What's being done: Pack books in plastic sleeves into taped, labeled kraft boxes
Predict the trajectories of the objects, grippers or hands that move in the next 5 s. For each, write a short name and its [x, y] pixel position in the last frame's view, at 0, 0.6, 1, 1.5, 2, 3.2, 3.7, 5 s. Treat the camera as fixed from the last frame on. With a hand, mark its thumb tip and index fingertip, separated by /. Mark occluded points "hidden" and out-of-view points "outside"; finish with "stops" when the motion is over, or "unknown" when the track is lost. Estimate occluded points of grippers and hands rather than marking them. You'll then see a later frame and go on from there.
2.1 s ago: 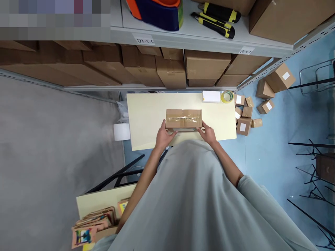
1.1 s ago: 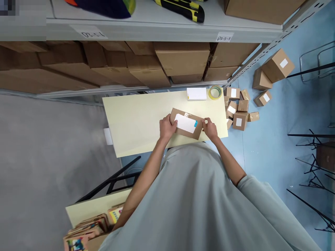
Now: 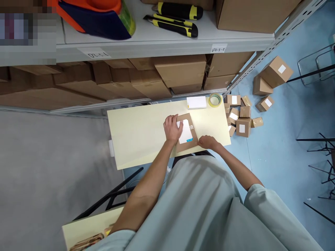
white adhesive label: [197, 102] [197, 102] [197, 102] [197, 102] [193, 102] [210, 101] stops
left hand: [181, 121]/[179, 115] [180, 121]/[178, 115] [180, 120]/[178, 114] [180, 120]/[178, 115] [180, 120]/[177, 115] [199, 108]/[202, 97] stops
right hand: [197, 143]/[201, 147] [196, 137]/[202, 138] [191, 109]/[188, 94] [189, 108]/[187, 98] [191, 101]/[192, 101] [219, 100]/[218, 102] [221, 96]/[219, 97] [224, 102]/[221, 102]

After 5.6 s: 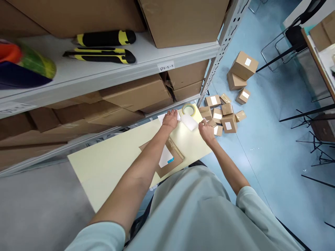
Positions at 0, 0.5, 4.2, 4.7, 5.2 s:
white adhesive label: [189, 123] [196, 148] hidden hidden [153, 185]
left hand: [178, 121]/[176, 110] [179, 133]/[178, 124] unknown
right hand: [201, 126]/[200, 126] [201, 145]/[199, 145] unknown

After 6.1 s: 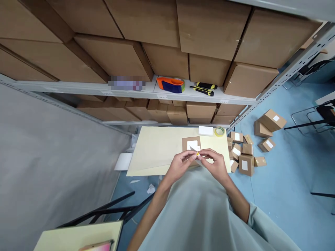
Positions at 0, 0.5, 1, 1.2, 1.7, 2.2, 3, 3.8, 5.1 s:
white adhesive label: [195, 151] [195, 152] [195, 152] [196, 152] [196, 153] [198, 158] [185, 147] [171, 142] [196, 152]
translucent label backing sheet: hidden hidden hidden hidden hidden [193, 153] [167, 146] hidden hidden
left hand: [197, 155]/[198, 155] [197, 156]/[199, 157] [198, 158]/[199, 158] [199, 159]/[199, 158] [199, 159]/[198, 161] [195, 161]/[193, 163] [156, 148]/[156, 150] [138, 124]/[132, 125] [193, 148]/[190, 149]
right hand: [199, 157]/[197, 155] [199, 159]/[197, 156] [199, 160]/[197, 158] [199, 160]/[198, 158] [199, 161]/[197, 158] [201, 157]/[200, 159] [196, 149]/[197, 152] [179, 138]/[180, 144] [204, 153]/[206, 152]

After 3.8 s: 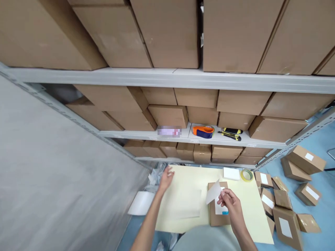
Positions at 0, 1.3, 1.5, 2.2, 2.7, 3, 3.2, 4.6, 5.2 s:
white adhesive label: [213, 193] [240, 209] [241, 210] [232, 210] [232, 210] [228, 215] [226, 210] [222, 197] [224, 197]
left hand: [179, 168]/[173, 168] [238, 205]/[231, 203] [237, 205]/[232, 204] [230, 209]/[227, 202] [225, 208]/[223, 210] [223, 209]/[220, 216] [222, 206]/[219, 213] [217, 196]/[216, 196] [223, 218]/[225, 206]
right hand: [222, 191]/[220, 196] [252, 213]/[250, 209] [251, 213]/[249, 212] [247, 228]/[242, 227] [241, 210]/[240, 213] [235, 214]/[236, 218] [233, 209]/[233, 213] [230, 197]/[228, 198] [231, 219]/[225, 208]

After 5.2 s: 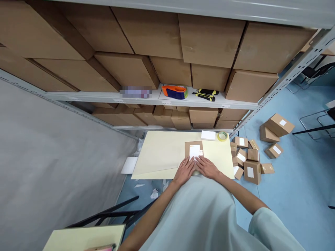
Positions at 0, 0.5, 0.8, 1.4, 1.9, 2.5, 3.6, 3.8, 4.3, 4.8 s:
left hand: [192, 168]/[195, 160] [190, 172]/[194, 163] [191, 162]/[194, 155] [190, 161]/[193, 153] [191, 167]/[193, 159] [191, 164]/[194, 157] [190, 162]/[192, 162] [193, 160]/[195, 160] [198, 158]/[199, 158] [195, 166]/[198, 158]
right hand: [199, 168]/[195, 162] [200, 170]/[197, 163] [197, 162]/[195, 154] [198, 161]/[196, 152] [200, 164]/[199, 158] [201, 166]/[198, 158] [198, 168]/[188, 160] [200, 167]/[189, 158] [204, 164]/[197, 155] [200, 170]/[196, 163]

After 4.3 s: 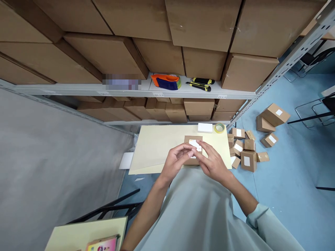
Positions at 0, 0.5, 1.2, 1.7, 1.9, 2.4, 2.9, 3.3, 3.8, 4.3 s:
small taped kraft box: [194, 149] [194, 149] [194, 149] [194, 149] [194, 149] [194, 149] [192, 149] [191, 149] [188, 151] [182, 152]
left hand: [194, 152]/[195, 152] [192, 159]/[195, 151] [190, 156]/[194, 148] [192, 154]/[194, 146] [192, 153]/[194, 145] [191, 157]/[195, 150] [187, 164]/[191, 157] [188, 166]/[185, 155] [182, 150]/[182, 152] [173, 150]/[168, 148]
right hand: [201, 157]/[192, 149] [197, 162]/[194, 156] [197, 158]/[193, 151] [195, 153]/[194, 144] [195, 153]/[194, 144] [196, 156]/[193, 149] [201, 164]/[197, 157] [200, 167]/[199, 153] [199, 146]/[202, 155] [201, 152]/[200, 153]

